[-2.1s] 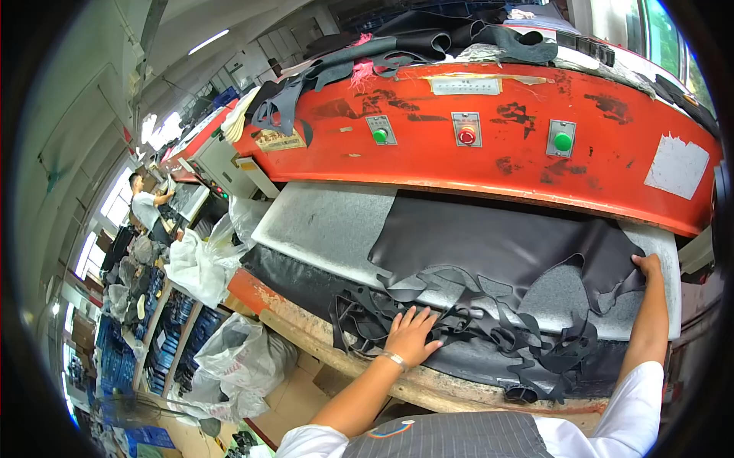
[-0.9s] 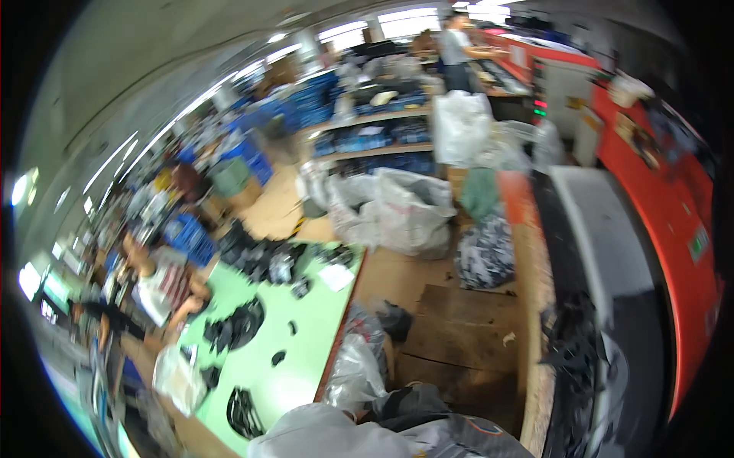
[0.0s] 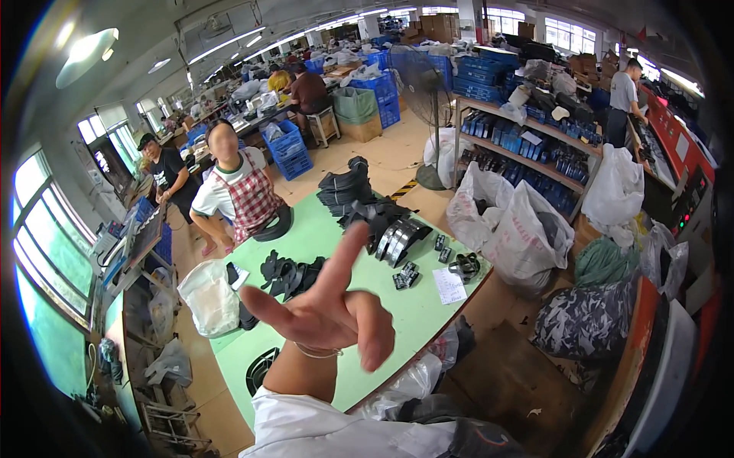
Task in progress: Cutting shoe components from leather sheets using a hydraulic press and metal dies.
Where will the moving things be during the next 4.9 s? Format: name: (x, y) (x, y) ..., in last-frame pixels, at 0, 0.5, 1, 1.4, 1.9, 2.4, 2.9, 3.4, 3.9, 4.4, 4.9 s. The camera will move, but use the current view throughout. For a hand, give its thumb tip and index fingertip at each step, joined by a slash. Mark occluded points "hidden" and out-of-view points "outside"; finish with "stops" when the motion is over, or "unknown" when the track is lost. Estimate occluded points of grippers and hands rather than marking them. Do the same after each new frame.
left hand: (243, 291)/(364, 240) (222, 342)/(288, 293) (251, 310)/(298, 250) (489, 435)/(497, 437) (428, 411)/(448, 430) unknown
right hand: outside outside outside outside outside (595, 447)/(602, 448) (597, 453)/(611, 452) outside unknown

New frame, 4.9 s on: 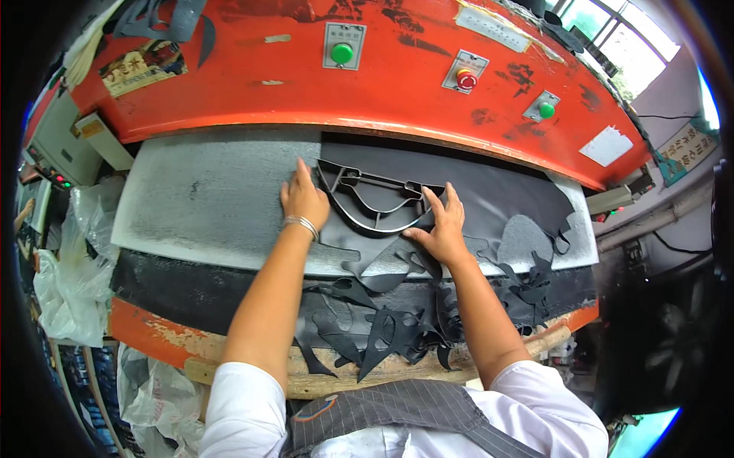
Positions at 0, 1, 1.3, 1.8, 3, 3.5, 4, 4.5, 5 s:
curved metal cutting die: (377, 199) (397, 193) (397, 193) hidden (418, 274) (445, 279) (445, 279) (443, 278) (448, 288)
black leather sheet: (447, 218) (447, 218) (447, 218) (447, 218) (476, 299) (459, 315) stops
sliding press table with white cutting board: (356, 269) (356, 269) (356, 269) (392, 284) (407, 376) stops
left hand: (319, 191)/(303, 160) (304, 196)/(300, 178) (358, 113)/(357, 119) (376, 345)/(363, 351) (373, 370)/(366, 342) (373, 313)/(364, 286) (358, 300)/(355, 293) (354, 301)/(351, 294) (350, 292)/(339, 285)
right hand: (407, 233)/(423, 192) (504, 198)/(509, 185) (589, 140)/(592, 150) (460, 378)/(450, 350) (389, 257)/(390, 249) (481, 268)/(483, 264) (492, 329)/(498, 285) (493, 325)/(497, 287) (555, 279)/(569, 249)

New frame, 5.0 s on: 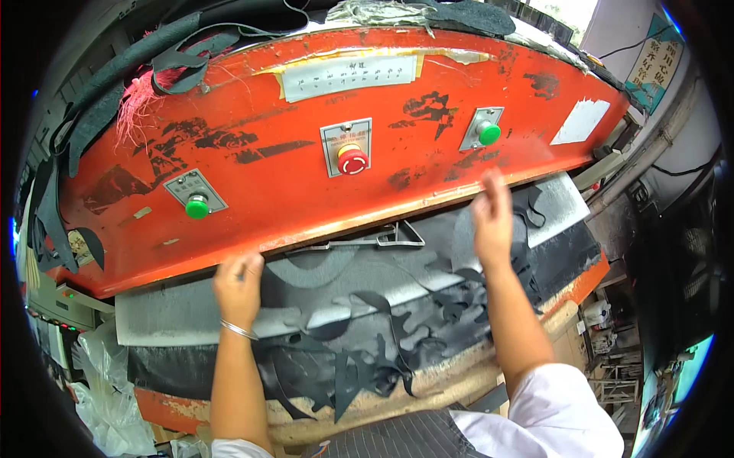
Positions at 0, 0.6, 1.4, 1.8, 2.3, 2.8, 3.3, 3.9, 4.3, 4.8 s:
curved metal cutting die: (369, 237) (369, 237) (369, 237) (342, 257) (459, 351) (468, 264) (442, 243) (424, 233) (433, 232) (432, 235)
sliding press table with white cutting board: (361, 315) (358, 296) (355, 312) (412, 330) stops
left hand: (258, 258)/(253, 254) (326, 396)/(320, 394) (355, 422)/(348, 418) (333, 429)/(325, 420) (440, 360)/(434, 343) (442, 299)/(449, 277) (445, 375)/(438, 373) (411, 277)/(399, 264) (417, 277)/(408, 267) (417, 274)/(402, 259)
right hand: (454, 214)/(473, 180) (416, 361)/(417, 333) (389, 356)/(398, 321) (368, 288)/(377, 241) (484, 318)/(472, 325) (487, 312)/(483, 279) (485, 269)/(463, 244) (461, 249)/(459, 213) (465, 249)/(477, 222) (466, 247)/(473, 214)

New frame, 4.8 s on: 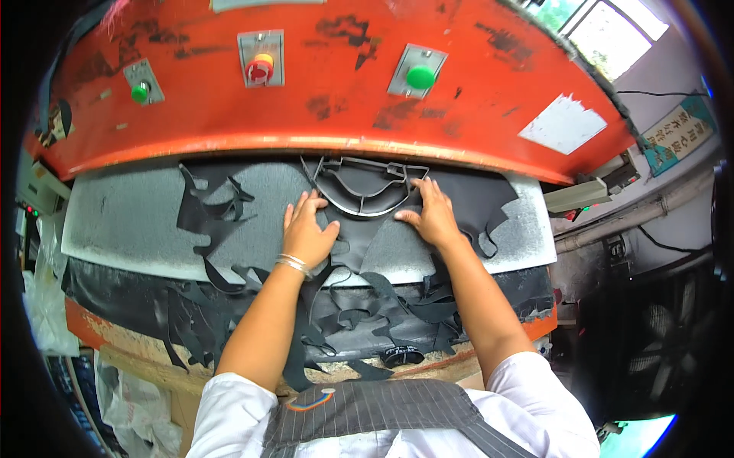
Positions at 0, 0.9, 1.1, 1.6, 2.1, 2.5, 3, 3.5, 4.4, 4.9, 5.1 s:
curved metal cutting die: (362, 187) hidden hidden (365, 203) (341, 259) (431, 221) (406, 238) (415, 235) (417, 235) (442, 249) (442, 249)
black leather sheet: (356, 229) (356, 229) (356, 229) (356, 229) (380, 238) (358, 270) stops
sliding press table with white cutting board: (310, 281) (290, 268) (306, 262) (330, 291) (352, 365) stops
left hand: (334, 224)/(323, 204) (314, 352)/(303, 352) (389, 379)/(373, 366) (372, 393)/(358, 397) (359, 330)/(355, 308) (342, 322)/(331, 294) (322, 266)/(315, 246) (314, 260)/(308, 252) (316, 261)/(312, 254) (174, 228)/(178, 231) (36, 211)/(55, 209)
right hand: (398, 214)/(417, 183) (440, 345)/(448, 326) (442, 370)/(445, 340) (445, 388)/(448, 368) (321, 280)/(319, 278) (461, 176)/(461, 168) (433, 223)/(435, 221) (444, 274)/(454, 229) (445, 274)/(456, 233) (469, 276)/(491, 247) (449, 207)/(475, 171)

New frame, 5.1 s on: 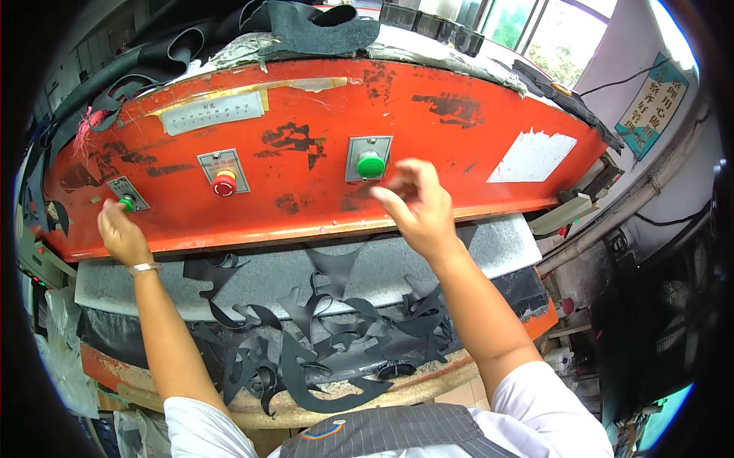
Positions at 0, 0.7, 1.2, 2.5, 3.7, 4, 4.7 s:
curved metal cutting die: (400, 233) (400, 233) (400, 233) (480, 328) (478, 266) (463, 256) (459, 258)
black leather sheet: (327, 271) (327, 271) (327, 271) (327, 271) (347, 267) (341, 272) (311, 277)
sliding press table with white cutting board: (315, 311) (358, 302) (391, 308) (423, 353) stops
left hand: (108, 203)/(121, 206) (392, 393)/(380, 385) (358, 384)/(350, 391) (361, 348)/(376, 334) (436, 280)/(431, 271) (437, 288)/(431, 279) (431, 290)/(425, 279)
right hand: (377, 193)/(396, 170) (429, 388)/(438, 364) (455, 341)/(453, 327) (487, 384)/(480, 369) (495, 280)/(479, 250) (479, 264)/(458, 240) (487, 255)/(489, 235)

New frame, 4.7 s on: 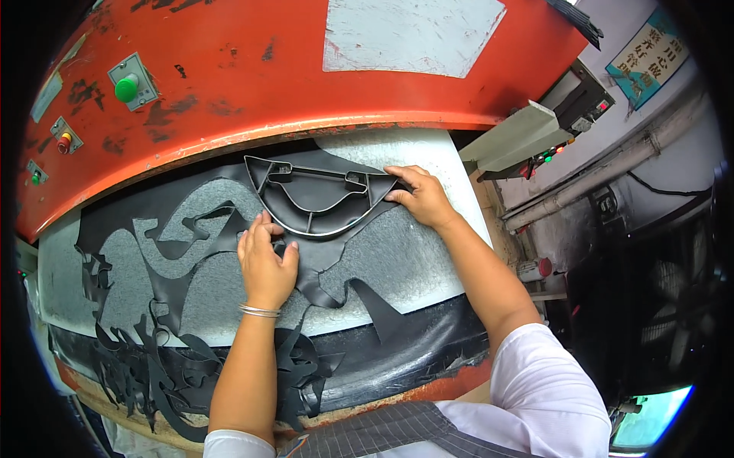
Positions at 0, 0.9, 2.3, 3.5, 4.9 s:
curved metal cutting die: (318, 197) (329, 188) hidden (318, 195) (332, 453)
sliding press table with white cutting board: (270, 334) (270, 334) (183, 284) (248, 386) (248, 386)
bunch of cut black leather pieces: (189, 429) (189, 429) (174, 377) (293, 432) outside
left hand: (290, 248)/(276, 231) (287, 235)/(275, 221) (159, 347)/(137, 334) (268, 396)/(292, 376) outside
right hand: (387, 200)/(389, 170) (391, 191)/(405, 161) (319, 380)/(308, 357) (309, 253)/(311, 219) outside

